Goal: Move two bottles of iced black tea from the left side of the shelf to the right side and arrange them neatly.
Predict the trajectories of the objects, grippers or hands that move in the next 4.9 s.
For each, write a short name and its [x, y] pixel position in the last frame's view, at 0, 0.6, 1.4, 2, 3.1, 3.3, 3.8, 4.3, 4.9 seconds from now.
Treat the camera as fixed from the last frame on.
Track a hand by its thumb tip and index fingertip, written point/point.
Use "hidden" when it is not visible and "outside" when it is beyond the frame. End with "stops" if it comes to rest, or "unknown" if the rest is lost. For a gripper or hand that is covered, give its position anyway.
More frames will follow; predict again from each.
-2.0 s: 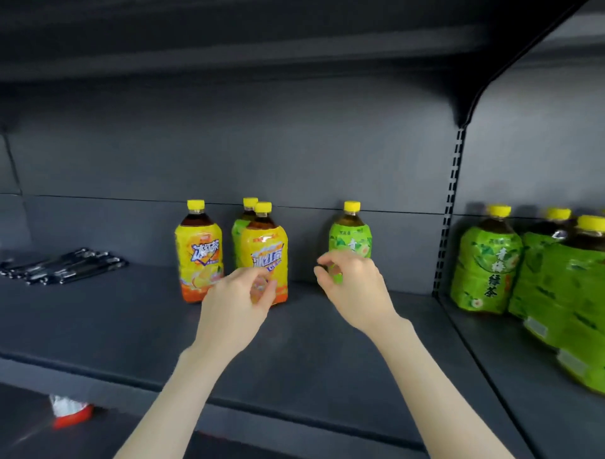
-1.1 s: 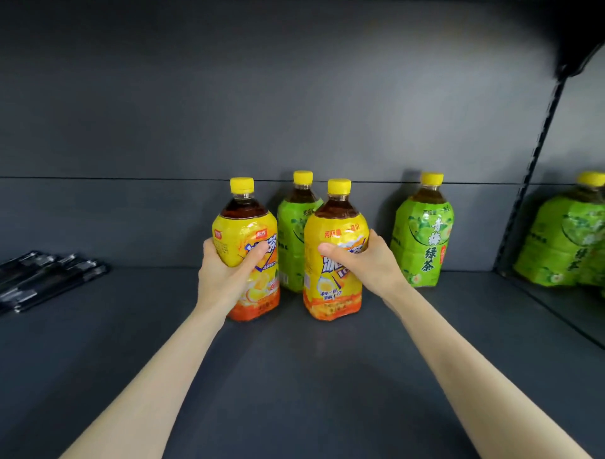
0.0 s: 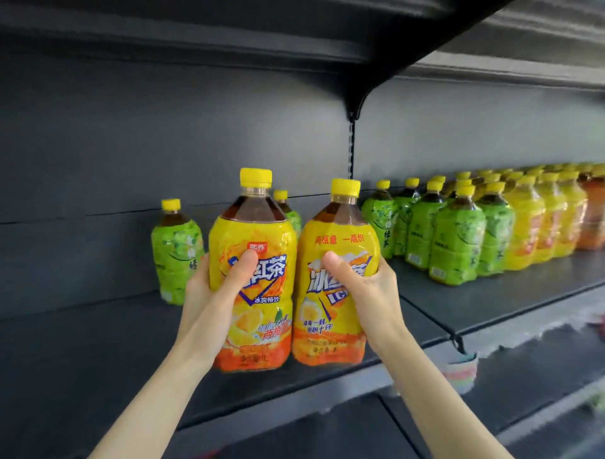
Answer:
yellow iced black tea bottle: [252, 276] outside outside outside outside outside outside outside outside
yellow iced black tea bottle: [336, 277] outside outside outside outside outside outside outside outside
left hand: [251, 257]/[253, 240] outside outside outside outside outside outside outside outside
right hand: [321, 263]/[330, 252] outside outside outside outside outside outside outside outside

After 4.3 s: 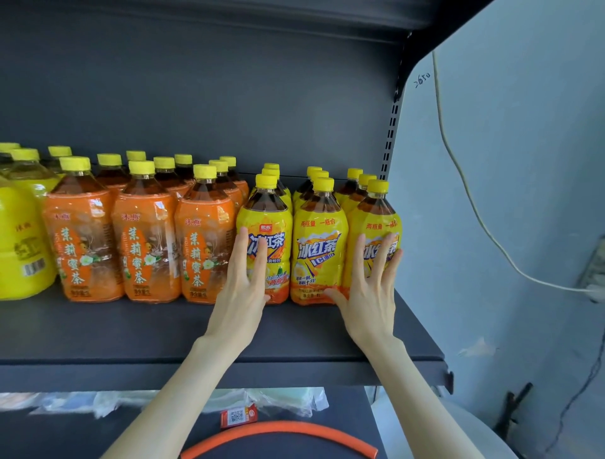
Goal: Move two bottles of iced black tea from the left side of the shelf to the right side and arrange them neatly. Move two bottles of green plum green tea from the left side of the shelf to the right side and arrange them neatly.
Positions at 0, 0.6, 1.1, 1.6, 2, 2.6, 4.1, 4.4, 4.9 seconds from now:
left hand: [264, 302]/[263, 239] [309, 290]/[306, 232] [305, 290]/[304, 235] [297, 289]/[297, 265] [184, 273]/[184, 268] outside outside outside outside
right hand: [321, 289]/[360, 235] [359, 276]/[389, 231] [357, 278]/[385, 233] [363, 292]/[374, 252] [269, 262]/[272, 257] outside outside outside outside

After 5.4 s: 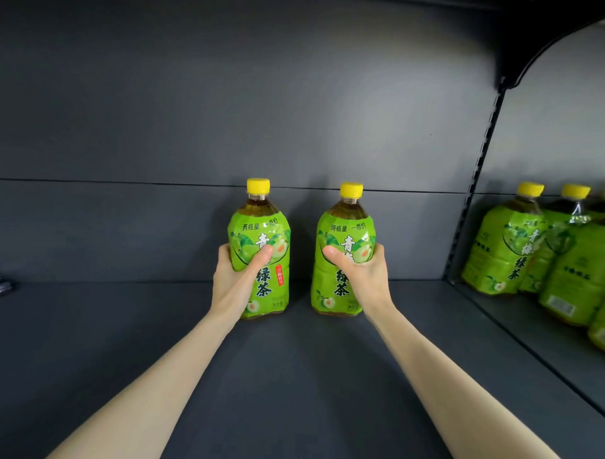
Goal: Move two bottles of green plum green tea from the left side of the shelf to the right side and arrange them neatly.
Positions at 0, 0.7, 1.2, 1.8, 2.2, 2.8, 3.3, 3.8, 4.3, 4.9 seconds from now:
green plum green tea bottle: [259, 253] [279, 254] [486, 299] outside [591, 292] outside outside stops
green plum green tea bottle: [343, 253] [359, 260] outside outside outside outside outside outside outside [594, 292]
left hand: [271, 247]/[253, 243] [288, 234]/[273, 237] [550, 281]/[484, 268] outside outside/[556, 272] outside outside outside outside/[582, 298] outside/[566, 289]
right hand: [322, 250]/[351, 245] [349, 238]/[369, 241] outside outside outside outside outside outside outside outside

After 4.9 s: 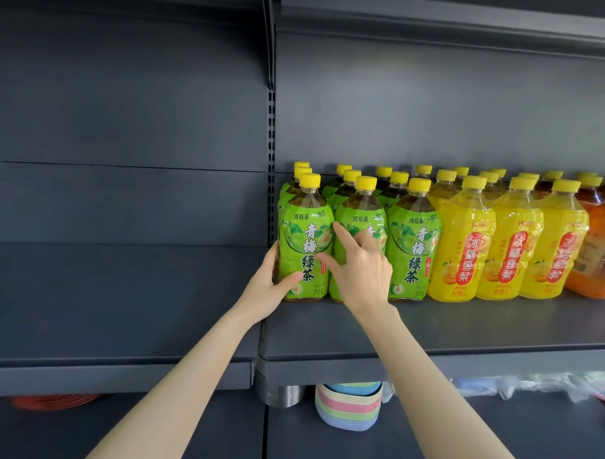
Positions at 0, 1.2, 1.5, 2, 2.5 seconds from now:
left hand: [304, 276]/[284, 239] [311, 286]/[281, 232] [310, 285]/[282, 232] [312, 278]/[292, 229] [310, 275]/[292, 236]
right hand: [317, 254]/[338, 221] [331, 261]/[358, 210] [328, 260]/[356, 209] [337, 252]/[356, 208] [345, 255]/[355, 210]

